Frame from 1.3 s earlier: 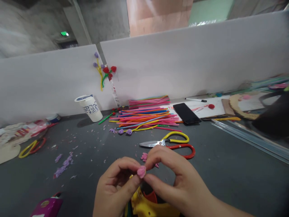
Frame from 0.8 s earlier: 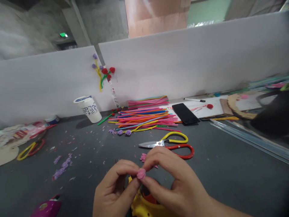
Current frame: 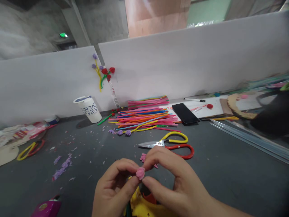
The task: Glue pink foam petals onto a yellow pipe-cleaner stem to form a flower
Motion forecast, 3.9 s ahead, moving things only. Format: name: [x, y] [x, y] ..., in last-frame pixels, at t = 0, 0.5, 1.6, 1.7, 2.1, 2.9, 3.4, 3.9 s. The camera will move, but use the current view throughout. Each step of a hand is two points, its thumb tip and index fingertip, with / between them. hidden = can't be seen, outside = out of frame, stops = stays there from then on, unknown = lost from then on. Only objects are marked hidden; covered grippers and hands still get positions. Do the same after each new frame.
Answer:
yellow pipe-cleaner stem with pink flower head: [140, 174] [140, 173] [123, 152] [121, 151] [128, 154] [132, 164] stops
small pink foam petal: hidden hidden hidden hidden [143, 162] [142, 168] stops
left hand: [144, 173]/[139, 175] [145, 174]/[140, 175] [130, 155]/[133, 161] [131, 158]/[134, 161] [141, 163]/[142, 167] [138, 169]/[141, 179] [136, 171]/[139, 181] [138, 170]/[138, 181]
right hand: [146, 175]/[144, 177] [145, 172]/[145, 178] [154, 162]/[152, 165] [153, 162]/[150, 167] [143, 162]/[146, 165] [146, 167]/[147, 174] [146, 169]/[148, 177] [146, 168]/[144, 174]

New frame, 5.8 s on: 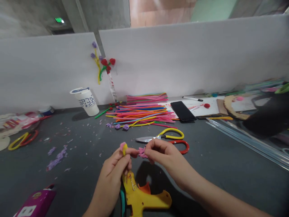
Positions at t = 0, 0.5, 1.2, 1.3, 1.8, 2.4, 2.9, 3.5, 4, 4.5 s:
yellow pipe-cleaner stem with pink flower head: [124, 148] [127, 148] [129, 149] [119, 140] [116, 138] [145, 162] [127, 151] [123, 148] stops
yellow hot glue gun: [142, 198] [142, 198] [142, 198] [142, 198] [137, 188] [165, 153] [167, 163] [170, 180] [172, 176] [172, 176]
small pink foam petal: [143, 154] [141, 160] [142, 152] hidden hidden hidden hidden hidden hidden hidden
left hand: [132, 154]/[137, 153] [139, 159]/[140, 159] [137, 155]/[143, 160] [128, 147]/[134, 154] [121, 142]/[125, 147] [147, 167]/[153, 168] [131, 152]/[130, 152] [125, 152]/[126, 150] stops
right hand: [144, 152]/[147, 157] [142, 156]/[148, 161] [144, 153]/[144, 158] [142, 167]/[143, 166] [148, 194]/[142, 186] [144, 163]/[153, 158] unknown

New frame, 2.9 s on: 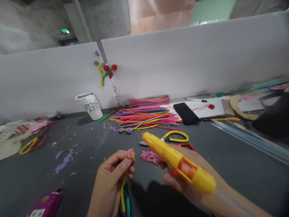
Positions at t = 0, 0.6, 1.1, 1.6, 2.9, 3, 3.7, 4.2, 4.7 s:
yellow pipe-cleaner stem with pink flower head: [131, 155] [126, 152] [127, 153] [127, 153] [119, 150] [119, 149] [148, 169] [149, 168] [150, 172]
yellow hot glue gun: [170, 167] [173, 184] [175, 180] [175, 180] [159, 179] [147, 194] [155, 204] stops
left hand: [134, 156]/[134, 155] [129, 156]/[130, 154] [129, 157]/[131, 155] [129, 157]/[130, 155] [122, 153]/[123, 153] [122, 153]/[122, 154] [152, 172]/[150, 177] [152, 170]/[151, 174] [156, 170]/[152, 183]

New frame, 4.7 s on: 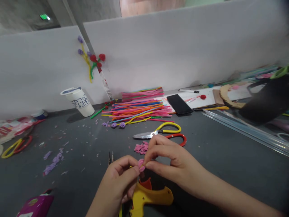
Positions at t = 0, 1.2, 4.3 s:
left hand: [147, 163]/[143, 176] [144, 168]/[146, 176] [144, 173]/[146, 179]
right hand: [146, 163]/[146, 170] [146, 162]/[147, 167] [151, 172]/[146, 169]

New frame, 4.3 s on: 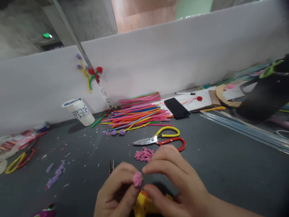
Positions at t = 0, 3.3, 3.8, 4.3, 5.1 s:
yellow pipe-cleaner stem with pink flower head: [137, 180] [140, 184] [140, 183] [143, 179] [143, 176]
right hand: [148, 180]/[142, 177] [143, 181]/[140, 191] [144, 182]/[140, 189] [134, 185]/[142, 186] [153, 169]/[147, 173]

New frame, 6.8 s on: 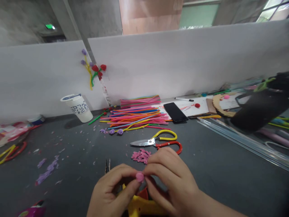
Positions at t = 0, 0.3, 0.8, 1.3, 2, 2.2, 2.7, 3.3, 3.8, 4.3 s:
yellow pipe-cleaner stem with pink flower head: [140, 177] [112, 151] [101, 165] [127, 167] [125, 164] [115, 156] [111, 162] [112, 162] [113, 162] [111, 168]
teal-handled needle-nose pliers: [108, 168] [108, 168] [119, 158] [130, 149] [143, 145] [140, 151] [150, 165] [149, 164] [150, 163] [152, 166]
left hand: [140, 176]/[140, 181] [116, 151]/[116, 151] [101, 163]/[104, 171] [128, 163]/[130, 167] [127, 162]/[128, 168] [118, 157]/[118, 163] [113, 161]/[112, 169] [116, 160]/[113, 167] [118, 161]/[116, 159] [115, 167]/[114, 163]
right hand: [149, 173]/[142, 177] [129, 193]/[129, 193] [104, 188]/[102, 184] [143, 143]/[140, 142] [151, 164]/[146, 149] [149, 162]/[143, 161] [159, 171]/[157, 172] [158, 170]/[155, 170] [160, 171]/[154, 170] [159, 172]/[157, 174]

